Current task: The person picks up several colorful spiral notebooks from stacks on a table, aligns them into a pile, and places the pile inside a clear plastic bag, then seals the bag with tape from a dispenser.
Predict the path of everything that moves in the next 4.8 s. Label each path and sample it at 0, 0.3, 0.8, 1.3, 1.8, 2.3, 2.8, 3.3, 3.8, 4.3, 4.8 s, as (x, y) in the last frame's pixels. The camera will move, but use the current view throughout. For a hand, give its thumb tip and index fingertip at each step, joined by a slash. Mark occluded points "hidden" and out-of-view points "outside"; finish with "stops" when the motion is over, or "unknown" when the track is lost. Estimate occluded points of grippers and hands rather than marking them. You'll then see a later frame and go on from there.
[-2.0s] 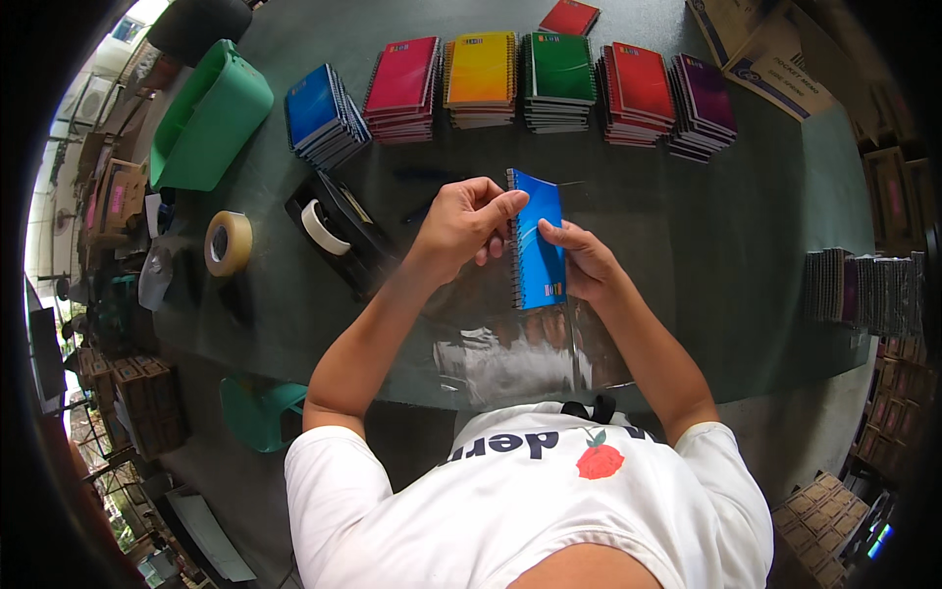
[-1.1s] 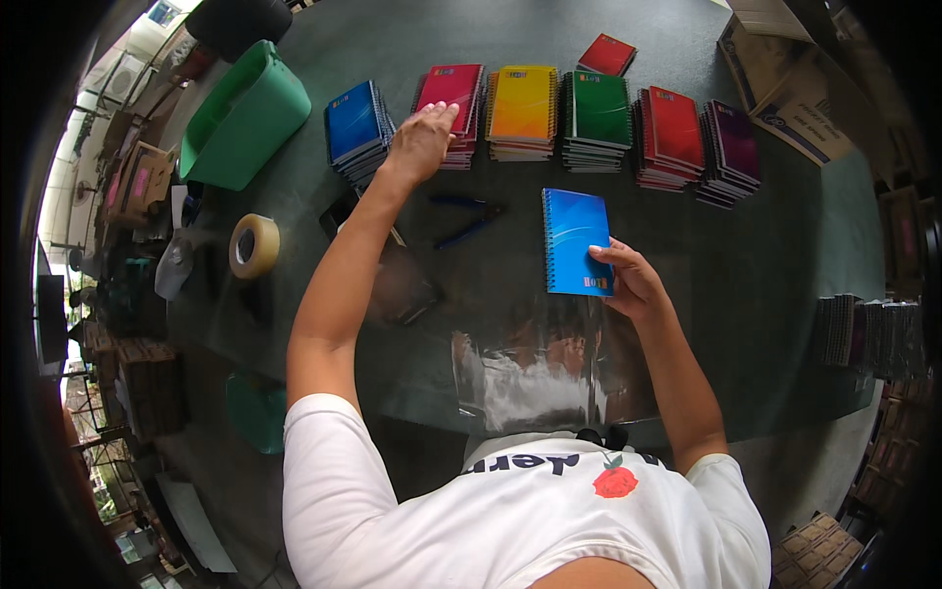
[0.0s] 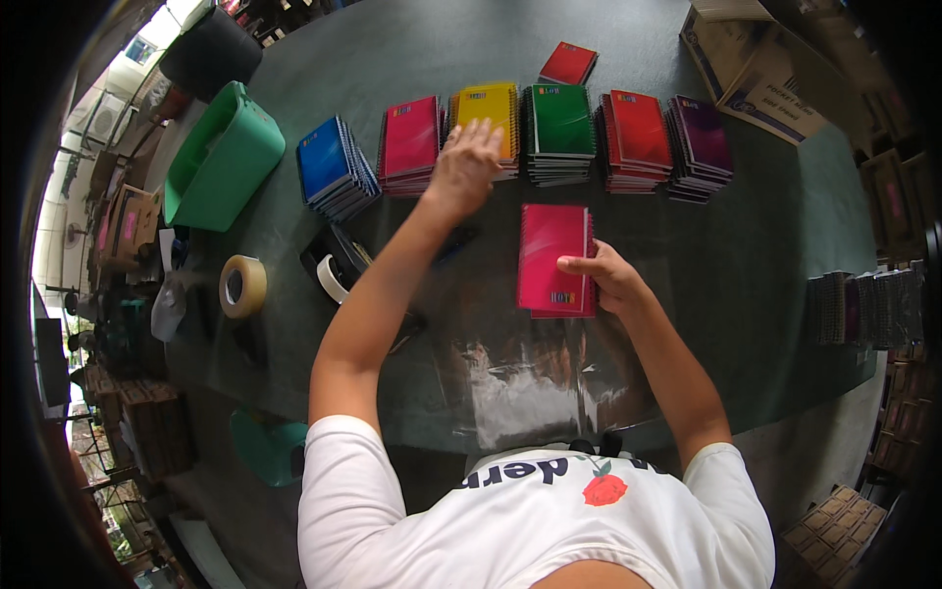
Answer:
bundle of spiral notebooks with a blue outer cover: (556, 261) (592, 260) (631, 268) (617, 274) (587, 269) (607, 283) (659, 313) (687, 364) (669, 357) (582, 361) (585, 379)
pink spiral notebook: (555, 258) (593, 261) (604, 262) hidden hidden hidden hidden hidden hidden hidden hidden
yellow spiral notebook: (484, 119) (570, 165) (641, 264) (640, 242) (600, 221) hidden hidden hidden hidden hidden hidden
green spiral notebook: (559, 119) (559, 119) (584, 117) (613, 289) (562, 276) (580, 283) (638, 317) (662, 368) hidden hidden hidden
yellow spiral notebook: hidden (494, 120) (494, 120) (494, 120) (592, 301) (622, 304) (676, 368) (694, 426) (683, 419) hidden hidden
pink spiral notebook: (411, 137) (411, 137) (411, 137) (411, 137) (411, 137) (632, 233) (675, 318) (683, 352) hidden hidden hidden
green spiral notebook: hidden hidden hidden (569, 127) (569, 127) (569, 127) (711, 264) (705, 374) (703, 385) hidden hidden
purple spiral notebook: (702, 134) (702, 134) (702, 134) (702, 134) (702, 134) (702, 134) (702, 134) (686, 125) (672, 354) (654, 353) (636, 351)
left hand: (497, 146)/(497, 132) (566, 216)/(573, 207) (573, 141)/(589, 130) (593, 214)/(616, 209) (548, 244)/(583, 244) (562, 220)/(595, 215) (642, 237)/(678, 245) (725, 157)/(708, 137) (632, 352)/(672, 341) (591, 402)/(557, 337) (588, 397)/(572, 352)
right hand: (561, 255)/(554, 247) (634, 225)/(598, 230) (655, 257)/(634, 256) (637, 260)/(614, 253) (629, 223)/(585, 239) (639, 251)/(615, 242) (712, 275)/(672, 278) (724, 352)/(702, 341) (703, 325)/(666, 327) (577, 408)/(609, 319) (582, 420)/(602, 355)

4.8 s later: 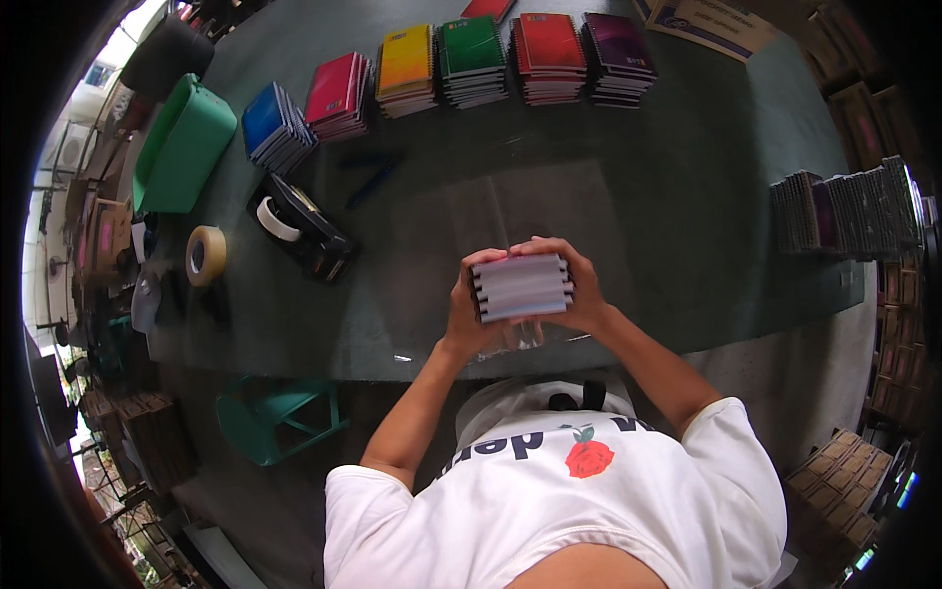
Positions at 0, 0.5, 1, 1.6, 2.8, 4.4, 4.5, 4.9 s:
bundle of spiral notebooks with a blue outer cover: (521, 287) (548, 258) (548, 258) (548, 258) (546, 248) (533, 268) (535, 272) (533, 253)
purple spiral notebook: (572, 252) (551, 252) (552, 254) (589, 242) (550, 240) hidden hidden hidden
red spiral notebook: (549, 43) (549, 43) (554, 33) (536, 168) (507, 249) hidden hidden hidden
left hand: (527, 305)/(497, 256) (565, 89)/(564, 69) (531, 24)/(530, 16) (475, 160)/(486, 137) (532, 250)/(515, 240) (541, 294)/(500, 242) (539, 295)/(502, 244) (530, 294)/(503, 245)
right hand: (517, 325)/(523, 247) (593, 278)/(574, 259) (584, 267)/(595, 268) (611, 251)/(613, 245) (556, 234)/(568, 224) (522, 309)/(540, 231) (525, 308)/(542, 234) (526, 293)/(538, 237)

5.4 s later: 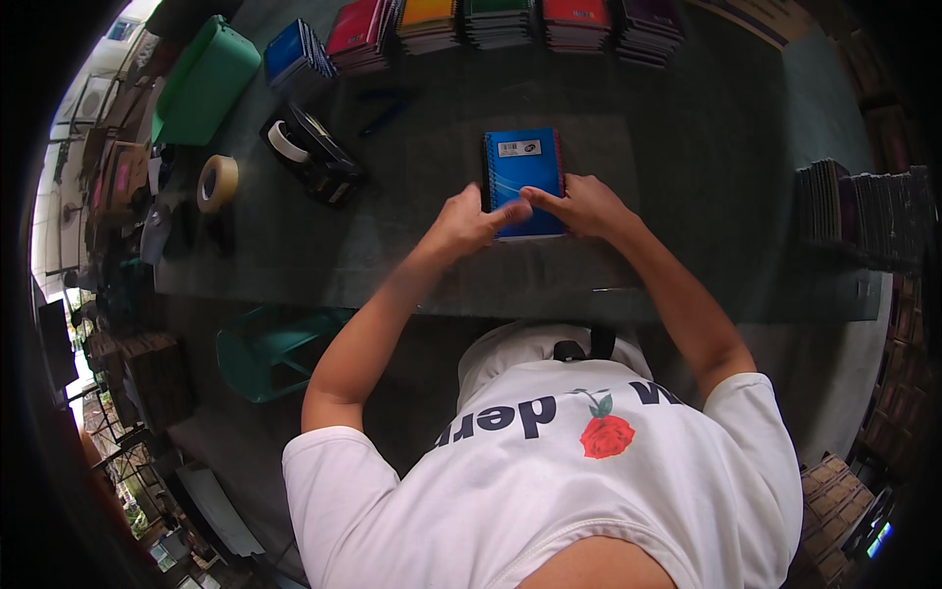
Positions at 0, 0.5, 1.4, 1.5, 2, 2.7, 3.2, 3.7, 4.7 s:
clear plastic bag: (530, 214) (598, 219) (605, 194) (549, 198) (502, 189) (496, 194) (487, 203) (521, 201) (512, 197)
left hand: (532, 209)/(492, 206) (617, 276)/(603, 269) (552, 212)/(541, 192) (509, 178)/(492, 166) (532, 95)/(539, 77) (545, 127)/(558, 120) (452, 151)/(449, 151) (521, 202)/(513, 199) (313, 150)/(310, 160)
right hand: (522, 192)/(555, 214) (592, 154)/(606, 189) (571, 214)/(568, 184) (542, 221)/(541, 180) (528, 232)/(528, 206) (524, 226)/(521, 173) (520, 222)/(518, 162) (516, 235)/(504, 159) (527, 221)/(533, 205)

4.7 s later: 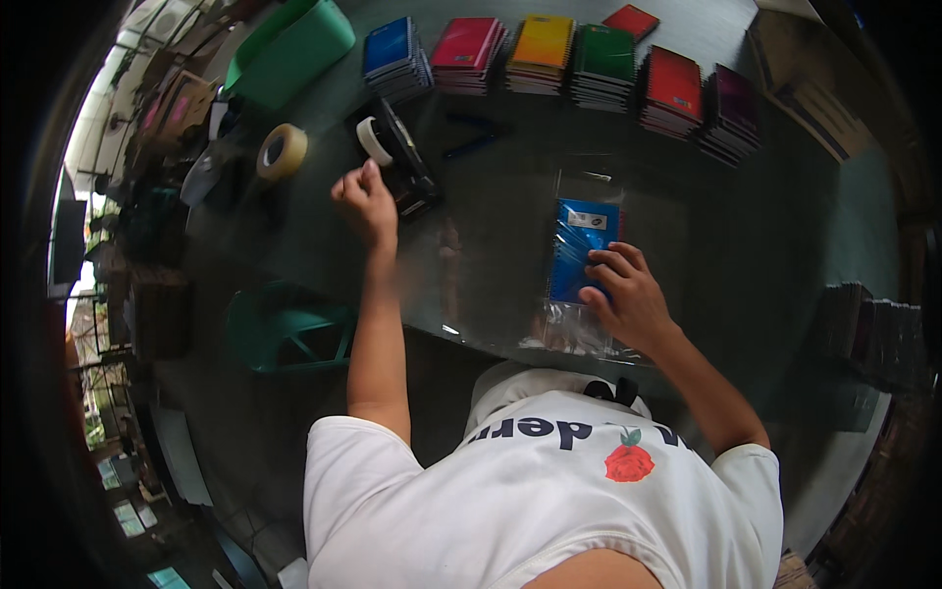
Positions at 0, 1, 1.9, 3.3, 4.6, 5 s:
clear plastic bag: (584, 262) (581, 263) (594, 248) (594, 237) (587, 265) (590, 264)
left hand: (404, 153)/(397, 161) (584, 242)/(550, 222) (548, 282)/(534, 241) (579, 255)/(579, 214) (402, 210)/(402, 223) (602, 244)/(572, 244)
right hand: (589, 286)/(597, 271) (593, 268)/(630, 204) (652, 275)/(670, 251) (596, 268)/(615, 230) (611, 280)/(596, 261) (606, 277)/(596, 258)

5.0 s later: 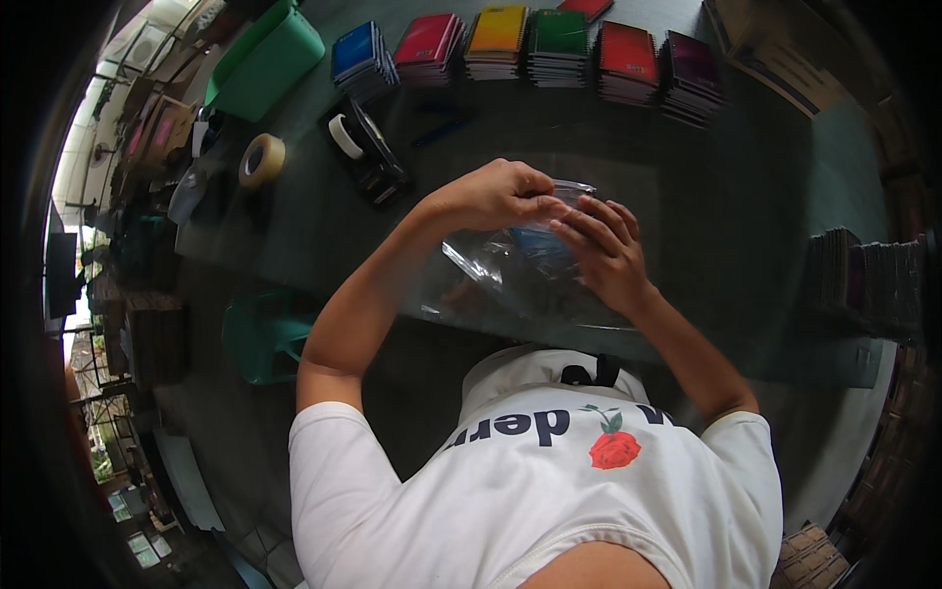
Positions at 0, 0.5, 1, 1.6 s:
clear plastic bag: (553, 228) (546, 223) (557, 220) (555, 202)
left hand: (559, 204)/(532, 210) (515, 222)/(483, 206) (531, 356)/(533, 329) (558, 196)/(557, 165)
right hand: (573, 242)/(558, 221) (573, 254)/(570, 223) (569, 192)/(568, 149) (564, 199)/(564, 173)

